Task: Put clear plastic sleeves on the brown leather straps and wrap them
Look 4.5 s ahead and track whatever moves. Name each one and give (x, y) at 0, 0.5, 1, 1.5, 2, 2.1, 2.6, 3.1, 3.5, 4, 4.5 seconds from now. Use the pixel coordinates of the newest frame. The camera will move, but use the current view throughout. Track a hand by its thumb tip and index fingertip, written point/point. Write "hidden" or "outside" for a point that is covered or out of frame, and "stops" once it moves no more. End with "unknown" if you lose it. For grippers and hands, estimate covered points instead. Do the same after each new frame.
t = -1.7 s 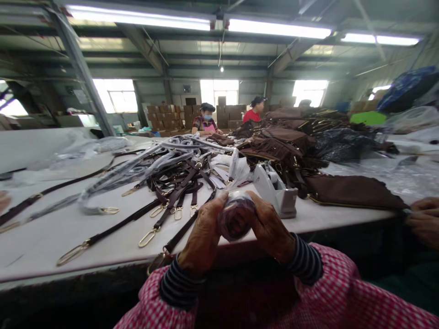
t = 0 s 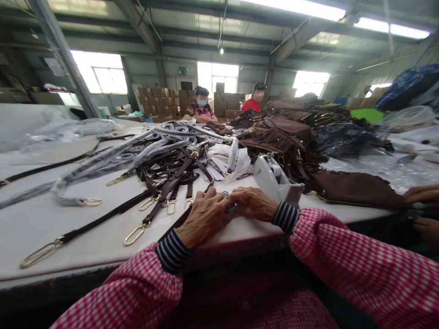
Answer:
coiled brown strap in clear plastic sleeve: (230, 206) (229, 210) (228, 204) (230, 205) (228, 202) (228, 200) (230, 204) (225, 204) (226, 204) (220, 201) (203, 203)
paper wrapping strip: hidden hidden hidden hidden hidden hidden hidden hidden hidden (220, 161) (237, 185)
left hand: (231, 216)/(229, 209) (231, 217)/(226, 218) (239, 216)/(231, 212) (236, 216)/(230, 215) (235, 215)/(228, 215) (232, 214)/(229, 213) (231, 215)/(229, 214) (234, 218)/(227, 217) (232, 218)/(226, 217) (225, 212)/(220, 215) (211, 203)/(202, 220)
right hand: (235, 211)/(229, 209) (238, 217)/(228, 208) (231, 214)/(230, 212) (224, 200)/(232, 205) (227, 203)/(224, 198) (228, 204)/(226, 200) (226, 193)/(226, 195) (215, 167)/(219, 165) (220, 165)/(225, 167) (230, 166)/(230, 173) (247, 192)/(247, 195)

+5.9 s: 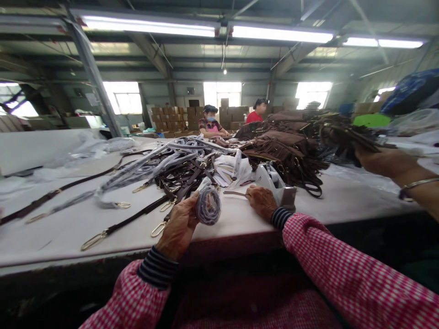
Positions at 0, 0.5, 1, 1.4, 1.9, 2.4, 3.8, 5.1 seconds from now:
coiled brown strap in clear plastic sleeve: (209, 206) (208, 206) (211, 206) (214, 206) (215, 208) (215, 209) (232, 211) (224, 205)
paper wrapping strip: (235, 193) (237, 188) (228, 201) (229, 216) (221, 208) (219, 205) (232, 208) (223, 198)
left hand: (200, 193)/(205, 192) (199, 196)/(205, 195) (201, 197)/(208, 193) (208, 195)/(212, 196) (215, 197)/(220, 201) (213, 197)/(221, 202) (235, 213)/(233, 219) (232, 218)/(230, 217)
right hand: (248, 195)/(248, 199) (243, 189)/(248, 195) (236, 203)/(245, 216) (231, 217)/(242, 231) (223, 209)/(227, 219) (218, 203)/(222, 217) (239, 218)/(238, 224) (232, 215)/(233, 215)

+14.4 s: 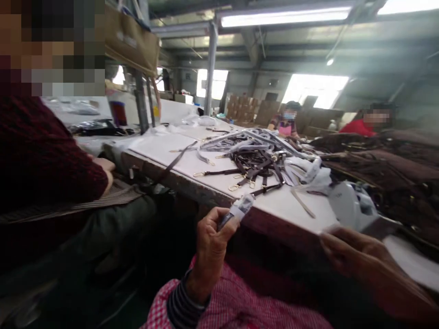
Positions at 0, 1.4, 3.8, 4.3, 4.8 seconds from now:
coiled brown strap in clear plastic sleeve: (237, 213) (237, 220) (303, 188) hidden hidden

